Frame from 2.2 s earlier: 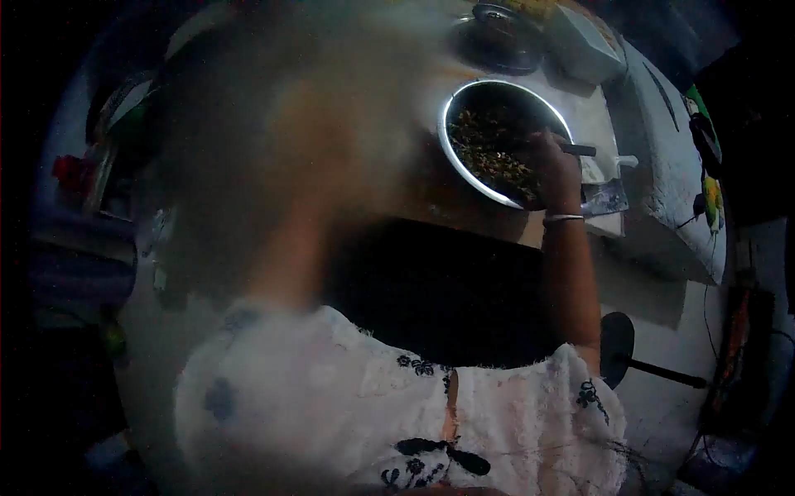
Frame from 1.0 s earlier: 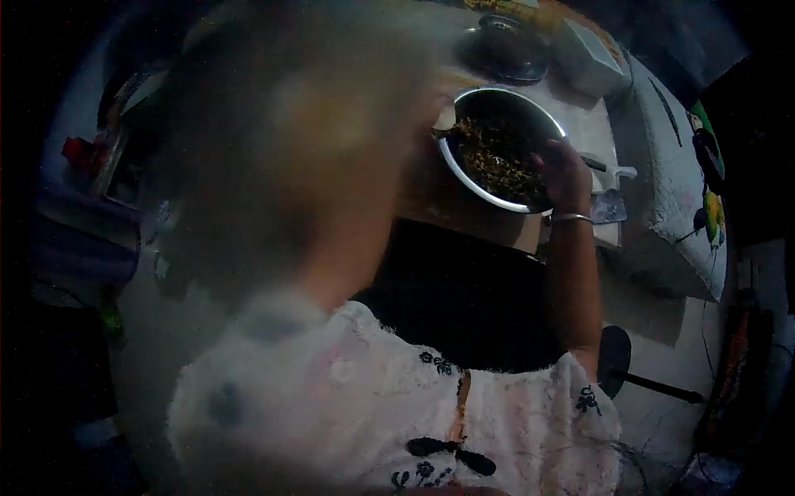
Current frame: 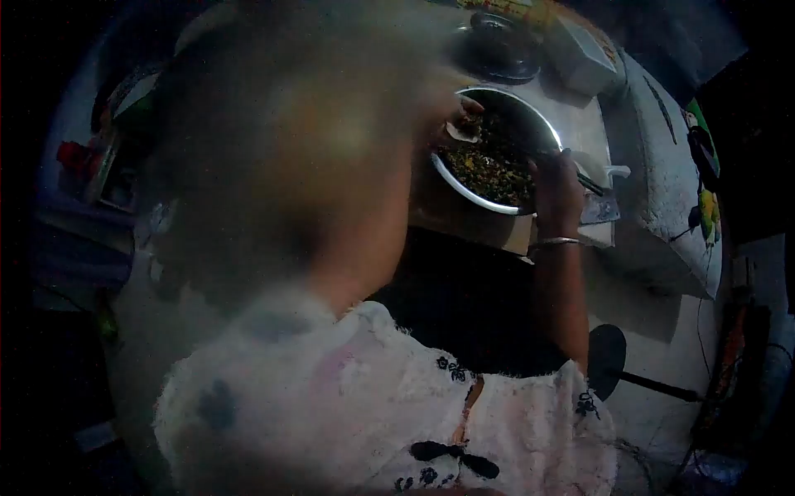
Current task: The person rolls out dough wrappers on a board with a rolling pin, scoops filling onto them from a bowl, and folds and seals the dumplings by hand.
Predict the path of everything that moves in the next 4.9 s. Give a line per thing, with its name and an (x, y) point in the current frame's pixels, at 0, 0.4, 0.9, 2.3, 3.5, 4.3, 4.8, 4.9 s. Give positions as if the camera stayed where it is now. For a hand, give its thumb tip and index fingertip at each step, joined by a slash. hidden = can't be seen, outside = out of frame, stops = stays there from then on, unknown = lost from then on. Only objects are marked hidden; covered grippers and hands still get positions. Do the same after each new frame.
metal filling spoon: (547, 156) (552, 164) (498, 196) (492, 189) stops
dumpling wrapper: (463, 128) (460, 131) (464, 126) (520, 164) (522, 149) (511, 149) stops
left hand: (456, 121)/(463, 110) (479, 128)/(479, 123) (471, 114)/(476, 110) (515, 178)/(538, 160) (521, 162)/(528, 147) (510, 157)/(511, 147) (509, 151)/(512, 143) (506, 151)/(511, 142)
right hand: (572, 154)/(553, 149) (579, 160)/(558, 154) (501, 204)/(505, 183) (545, 157)/(523, 146) (531, 152)/(517, 140) (520, 147)/(516, 130) (522, 146)/(514, 137) (518, 147)/(511, 140)

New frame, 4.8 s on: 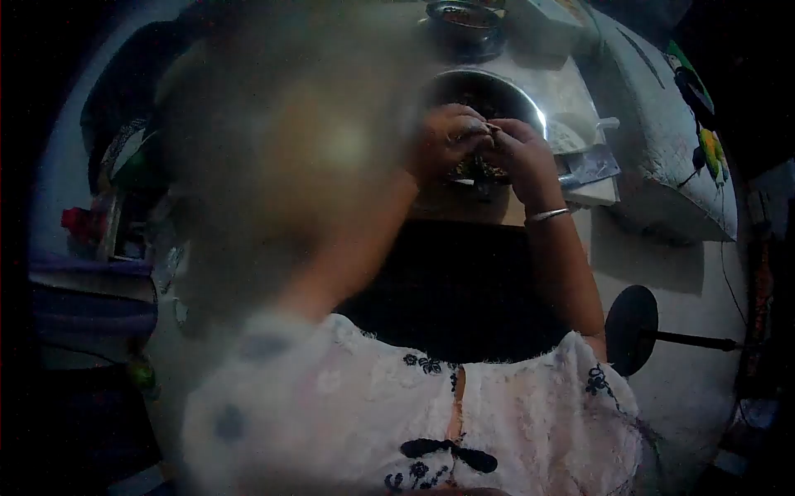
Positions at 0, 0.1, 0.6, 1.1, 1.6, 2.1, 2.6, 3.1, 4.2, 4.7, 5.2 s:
right hand: (498, 130)/(489, 123) (494, 132)/(487, 127) (496, 134)/(493, 127) (494, 141)/(498, 121) (498, 138)/(500, 123) (499, 139)/(498, 133) (500, 139)/(498, 137) (501, 139)/(498, 133) stops

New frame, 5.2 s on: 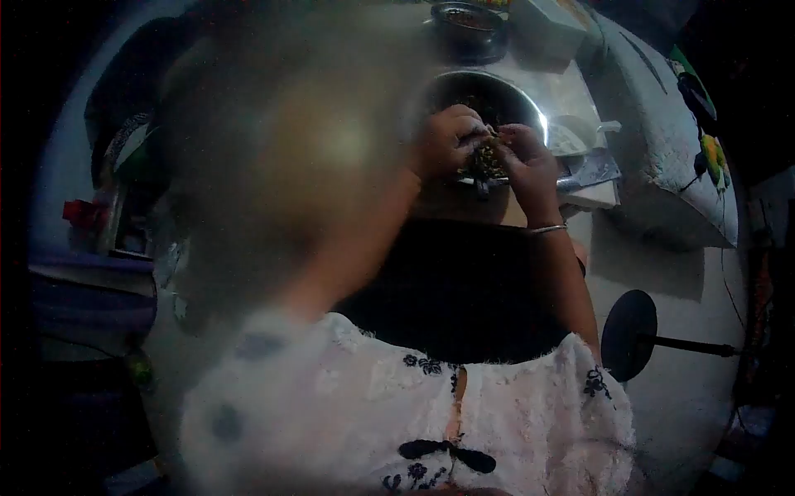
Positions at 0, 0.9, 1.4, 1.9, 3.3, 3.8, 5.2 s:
left hand: (481, 141)/(486, 131) (486, 142)/(492, 131) (484, 148)/(488, 139) (486, 150)/(490, 138) (483, 144)/(482, 140) (487, 151)/(488, 141) (481, 113)/(485, 120)

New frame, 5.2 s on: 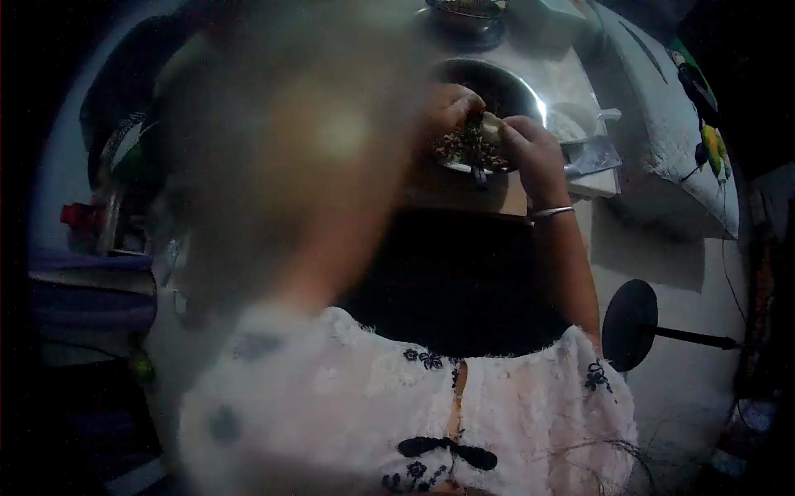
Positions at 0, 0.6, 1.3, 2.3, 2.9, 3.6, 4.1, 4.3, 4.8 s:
left hand: (475, 101)/(480, 108) (482, 116)/(486, 116) (484, 117)/(484, 118) (486, 124)/(482, 114) (489, 119)/(488, 112) (490, 124)/(491, 115) stops

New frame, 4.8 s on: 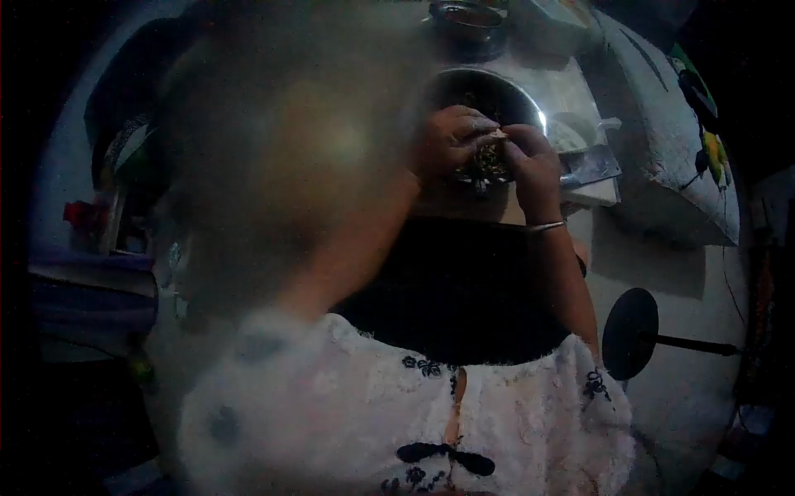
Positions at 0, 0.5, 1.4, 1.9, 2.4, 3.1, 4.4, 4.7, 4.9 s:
metal filling spoon: (479, 175) (479, 175) (479, 175) (479, 175) (479, 175) (520, 194) (544, 145) (537, 137) (532, 135)
left hand: (489, 140)/(493, 125) (490, 138)/(495, 126) (493, 142)/(496, 130) (491, 144)/(490, 137) (401, 99)/(393, 99) (294, 132)/(290, 137) (408, 106)/(408, 107) (422, 107)/(413, 111) (419, 108)/(404, 120)
right hand: (504, 142)/(506, 132) (503, 140)/(506, 132) (504, 144)/(504, 134) (501, 144)/(504, 141) (497, 149)/(495, 137) (521, 170)/(521, 163) (542, 129)/(543, 135) (539, 124)/(537, 132) (520, 118)/(516, 129)

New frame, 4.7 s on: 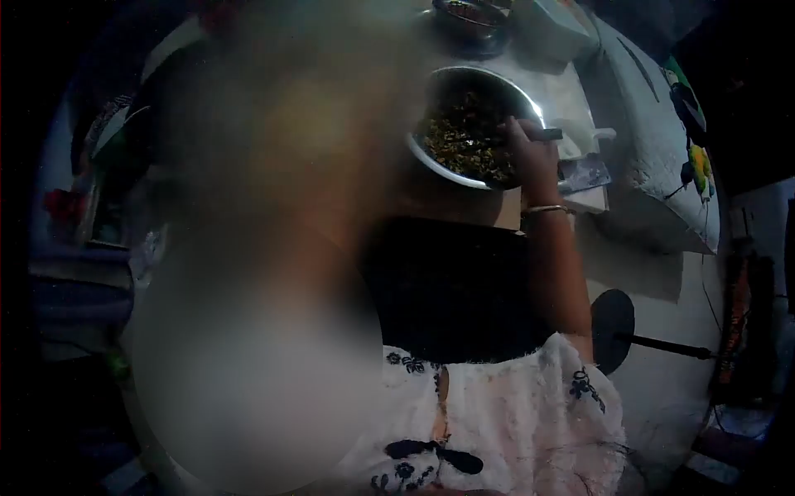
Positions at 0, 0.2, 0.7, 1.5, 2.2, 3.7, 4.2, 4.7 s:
metal filling spoon: (524, 134) (520, 132) (531, 127) (526, 123) (548, 119) (534, 124) (539, 128) (554, 136)
dumpling wrapper: hidden hidden hidden (411, 105) (436, 107) stops
left hand: (409, 94)/(398, 98) (406, 95)/(388, 107) (402, 94)/(392, 92) (404, 92)/(392, 94) (432, 104)/(439, 93) (418, 99)/(437, 93) (417, 101)/(436, 92) (406, 102)/(416, 95)
right hand: (526, 122)/(524, 130) (509, 113)/(503, 124) (523, 115)/(520, 124) (533, 112)/(518, 118) (571, 110)/(554, 112) (522, 109)/(516, 115) (532, 111)/(520, 119) (562, 120)/(547, 129)

